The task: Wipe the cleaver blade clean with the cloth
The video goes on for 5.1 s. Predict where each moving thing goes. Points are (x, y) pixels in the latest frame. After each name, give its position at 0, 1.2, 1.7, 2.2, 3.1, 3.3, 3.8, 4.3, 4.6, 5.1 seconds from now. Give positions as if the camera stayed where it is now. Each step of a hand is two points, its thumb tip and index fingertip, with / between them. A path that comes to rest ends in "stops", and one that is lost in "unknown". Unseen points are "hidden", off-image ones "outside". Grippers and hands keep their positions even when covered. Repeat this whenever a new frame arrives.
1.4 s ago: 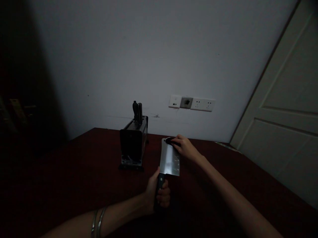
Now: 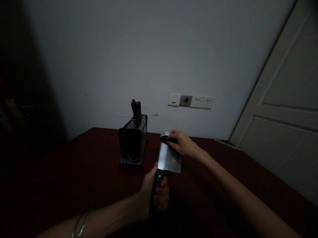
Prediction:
steel cleaver with black handle: (167, 162) (168, 167) (170, 168) (172, 171) (168, 163) (169, 167) (167, 165) (166, 163) stops
black cloth with pale edges: (169, 140) (168, 150) (172, 155) (182, 141) (173, 172) (176, 150) (172, 155) (178, 158) (179, 160) (191, 140)
left hand: (157, 165)/(161, 185) (156, 169)/(162, 191) (157, 171)/(162, 193) (159, 172)/(164, 196) (156, 169)/(161, 190) (157, 170)/(161, 191) (157, 168)/(161, 189) (157, 166)/(160, 187) stops
right hand: (168, 142)/(165, 142) (169, 152)/(164, 151) (172, 156)/(168, 155) (182, 145)/(175, 142) (176, 174)/(167, 170) (177, 157)/(170, 153) (173, 162)/(165, 159) (180, 163)/(174, 163) (182, 166)/(174, 166) (186, 135)/(182, 131)

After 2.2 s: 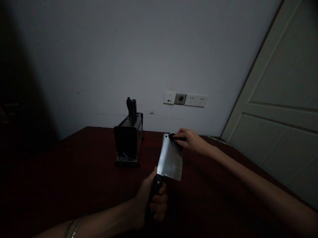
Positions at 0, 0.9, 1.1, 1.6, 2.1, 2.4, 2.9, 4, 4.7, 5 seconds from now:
steel cleaver with black handle: (167, 167) (164, 159) (164, 163) (163, 161) (162, 159) (161, 159) (161, 157) (166, 149) stops
black cloth with pale edges: (176, 138) (168, 167) (171, 147) (167, 151) (173, 154) (174, 156) (185, 136) (172, 150) (171, 150) (170, 153)
left hand: (154, 168)/(159, 190) (152, 166)/(156, 185) (153, 166)/(157, 186) (153, 165)/(157, 184) (152, 163)/(155, 182) (152, 164)/(155, 182) (151, 162)/(156, 180) (156, 155)/(162, 173) stops
right hand: (176, 142)/(170, 139) (171, 169)/(162, 166) (172, 153)/(165, 150) (168, 158)/(160, 155) (175, 159)/(169, 159) (176, 162)/(169, 162) (180, 132)/(177, 128) (171, 154)/(163, 152) (168, 153)/(162, 152) (167, 157)/(161, 155)

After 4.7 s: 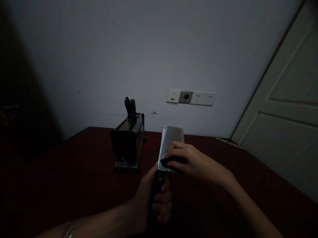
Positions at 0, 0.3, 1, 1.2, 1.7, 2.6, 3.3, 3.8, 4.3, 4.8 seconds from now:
steel cleaver with black handle: (168, 159) (167, 158) (175, 161) (172, 161) (171, 162) (173, 164) (171, 160) (173, 164) (172, 163) (177, 150)
black cloth with pale edges: (173, 161) (172, 164) (169, 173) (176, 172) (175, 174) (177, 176) (176, 171) (176, 175) (176, 173) (174, 160)
left hand: (156, 165)/(163, 189) (156, 166)/(162, 188) (177, 204)/(171, 198) (175, 203)/(168, 195) (172, 204)/(165, 198) (173, 209)/(162, 202) (170, 204)/(161, 196) (172, 208)/(162, 201) (171, 205)/(160, 200) (178, 187)/(167, 187)
right hand: (169, 165)/(163, 162) (169, 169)/(162, 167) (166, 176)/(160, 175) (171, 177)/(166, 179) (172, 178)/(165, 181) (176, 181)/(168, 185) (171, 176)/(164, 178) (172, 178)/(166, 182) (172, 178)/(165, 180) (171, 162)/(165, 162)

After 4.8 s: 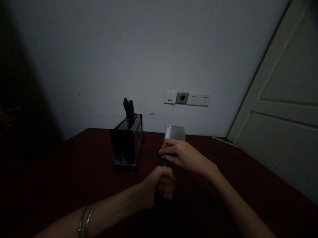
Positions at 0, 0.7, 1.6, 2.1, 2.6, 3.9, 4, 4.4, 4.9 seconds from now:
steel cleaver with black handle: (172, 147) (174, 146) (173, 138) (172, 138) (171, 142) (168, 142) stops
black cloth with pale edges: (169, 155) (181, 147) (204, 135) (203, 136) (202, 137) (180, 145) (179, 148) (177, 150) (177, 150)
left hand: (173, 179)/(162, 180) (175, 168)/(165, 170) (170, 150)/(172, 157) (174, 153)/(173, 160) (178, 160)/(172, 159) (178, 160)/(174, 165) stops
right hand: (166, 157)/(161, 157) (178, 149)/(173, 148) (199, 134)/(192, 133) (197, 135)/(191, 133) (197, 135)/(190, 134) (177, 148)/(173, 145) (177, 152)/(173, 150) (175, 154)/(172, 154) unknown

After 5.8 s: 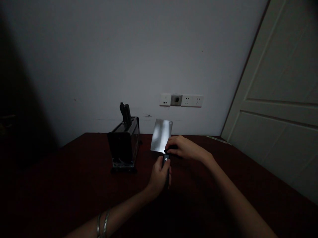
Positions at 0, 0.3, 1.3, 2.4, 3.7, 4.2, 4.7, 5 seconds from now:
black cloth with pale edges: (172, 148) (172, 146) (173, 148) (173, 145) (177, 173) (186, 180) stops
left hand: (171, 159)/(169, 164) (170, 159)/(168, 164) (172, 160)/(170, 165) (171, 158)/(168, 164) (168, 152)/(167, 157) (166, 145)/(170, 151) unknown
right hand: (168, 152)/(165, 152) (169, 149)/(167, 147) (170, 153)/(167, 152) (168, 146)/(164, 145) (171, 179)/(172, 172) (174, 177)/(171, 155) (171, 165)/(167, 151) (173, 155)/(168, 140)

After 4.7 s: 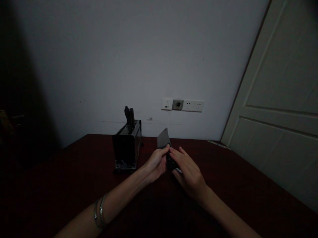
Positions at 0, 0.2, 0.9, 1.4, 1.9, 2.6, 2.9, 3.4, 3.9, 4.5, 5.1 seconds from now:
steel cleaver with black handle: (165, 144) (170, 145) (170, 136) (158, 136) (129, 113) (111, 100) (114, 103) (116, 104) (117, 107) (118, 108) (119, 114)
right hand: (173, 168)/(170, 154) (176, 158)/(172, 144) (174, 114)/(173, 114) (159, 99)/(160, 103) (183, 129)/(179, 130) (199, 156)/(196, 157) stops

